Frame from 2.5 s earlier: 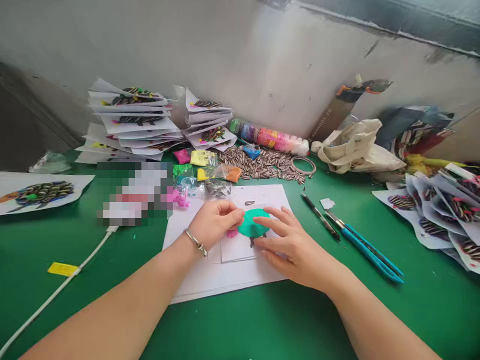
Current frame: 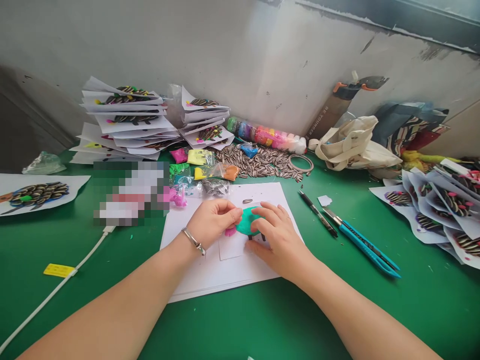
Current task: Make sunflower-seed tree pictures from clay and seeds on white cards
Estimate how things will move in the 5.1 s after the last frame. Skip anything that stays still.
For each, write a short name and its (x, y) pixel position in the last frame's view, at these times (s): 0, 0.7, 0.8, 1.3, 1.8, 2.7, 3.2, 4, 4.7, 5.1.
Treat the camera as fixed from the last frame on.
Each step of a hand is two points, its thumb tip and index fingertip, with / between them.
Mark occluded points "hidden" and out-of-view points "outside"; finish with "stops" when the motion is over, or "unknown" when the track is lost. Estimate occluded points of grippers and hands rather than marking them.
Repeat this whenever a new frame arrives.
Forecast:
left hand: (247, 211)/(240, 219) (247, 212)/(239, 219) (247, 212)/(239, 219) (246, 212)/(239, 218) (245, 212)/(239, 218) (235, 192)/(228, 209) (231, 192)/(225, 202) stops
right hand: (252, 241)/(252, 235) (255, 237)/(250, 229) (261, 234)/(255, 230) (266, 244)/(254, 247) (263, 245)/(248, 241) (278, 224)/(268, 216) (262, 231)/(252, 221) (227, 239)/(219, 230) (231, 237)/(221, 233) (231, 235)/(219, 227)

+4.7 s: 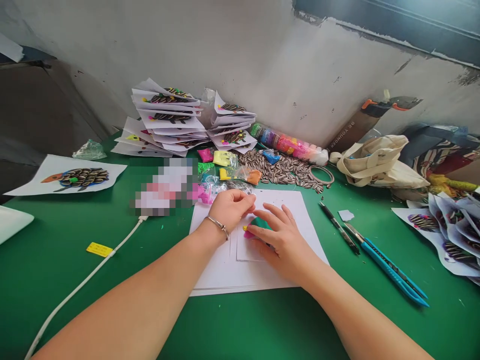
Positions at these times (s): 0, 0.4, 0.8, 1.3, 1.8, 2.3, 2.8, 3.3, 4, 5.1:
left hand: (261, 196)/(255, 206) (260, 196)/(253, 206) (260, 196)/(253, 206) (258, 197)/(253, 206) (259, 196)/(254, 206) (259, 196)/(254, 207) (260, 196)/(254, 206) (264, 193)/(254, 206) (265, 194)/(256, 201) (282, 209)/(281, 233)
right hand: (256, 237)/(246, 233) (256, 236)/(244, 227) (253, 238)/(244, 232) (255, 238)/(245, 229) (257, 238)/(246, 228) (261, 237)/(250, 227) (258, 237)/(248, 225) (295, 211)/(281, 202) (297, 214)/(286, 212) (282, 222)/(275, 226)

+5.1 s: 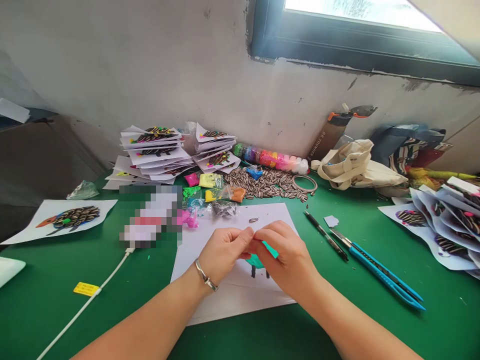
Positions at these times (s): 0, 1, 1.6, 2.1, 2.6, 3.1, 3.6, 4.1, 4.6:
dark striped sunflower seed: (269, 238) (269, 238) (304, 249) hidden hidden hidden hidden hidden hidden
small clear plastic bag: hidden (227, 209) (230, 212) (239, 214) (236, 225) (238, 222) (245, 218) (249, 226) (244, 221)
left hand: (256, 228)/(260, 251) (226, 213)/(225, 215) (233, 217)/(234, 219) (240, 220)/(238, 222) (238, 221)/(239, 229) (237, 220)/(243, 224) (241, 216)/(242, 215) (250, 232)/(252, 227) (240, 222)/(247, 220)
right hand: (259, 240)/(253, 245) (279, 230)/(273, 236) (291, 244)/(283, 247) (253, 227)/(247, 232) (243, 223)/(239, 230) (245, 224)/(247, 233) (249, 221)/(255, 224) (258, 221)/(251, 219) (252, 220)/(245, 216)

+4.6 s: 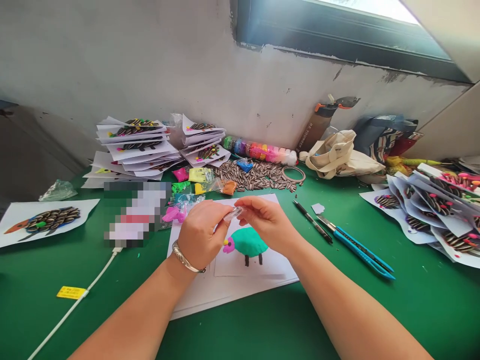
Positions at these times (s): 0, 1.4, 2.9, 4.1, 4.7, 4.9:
dark striped sunflower seed: hidden hidden (269, 216) (237, 238) stops
left hand: (231, 215)/(238, 212) (229, 221)/(235, 217) (226, 229)/(235, 233) (230, 226)/(237, 232) (232, 234)/(238, 232) (232, 235)/(238, 233)
right hand: (242, 212)/(236, 209) (288, 231)/(279, 234) (275, 216)/(268, 217) (244, 236)/(238, 239) (242, 236)/(240, 246) (241, 236)/(238, 247)

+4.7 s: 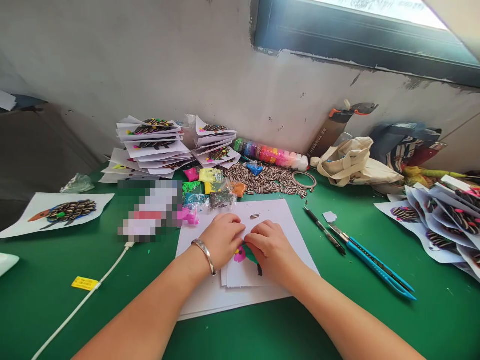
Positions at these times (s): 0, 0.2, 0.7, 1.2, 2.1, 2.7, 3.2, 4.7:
striped sunflower seed: (254, 216) (254, 216) (254, 216) (254, 216) (254, 216) (254, 216) hidden (247, 245)
right hand: (251, 240)/(248, 250) (251, 240)/(247, 250) (253, 240)/(246, 240) (258, 240)/(252, 245) (255, 240)/(250, 246) (271, 219)/(265, 220) (258, 215)/(255, 219) (256, 246)/(246, 248)

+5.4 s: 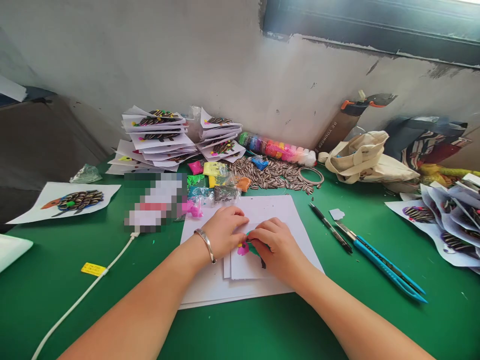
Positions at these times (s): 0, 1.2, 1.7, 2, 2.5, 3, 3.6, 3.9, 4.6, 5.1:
right hand: (254, 239)/(248, 243) (259, 237)/(255, 242) (261, 234)/(256, 237) (275, 193)/(268, 195) (260, 178)/(258, 179) (275, 194)/(266, 194) (265, 240)/(256, 242) (258, 242)/(252, 244) (255, 242)/(249, 247) (262, 241)/(255, 246)

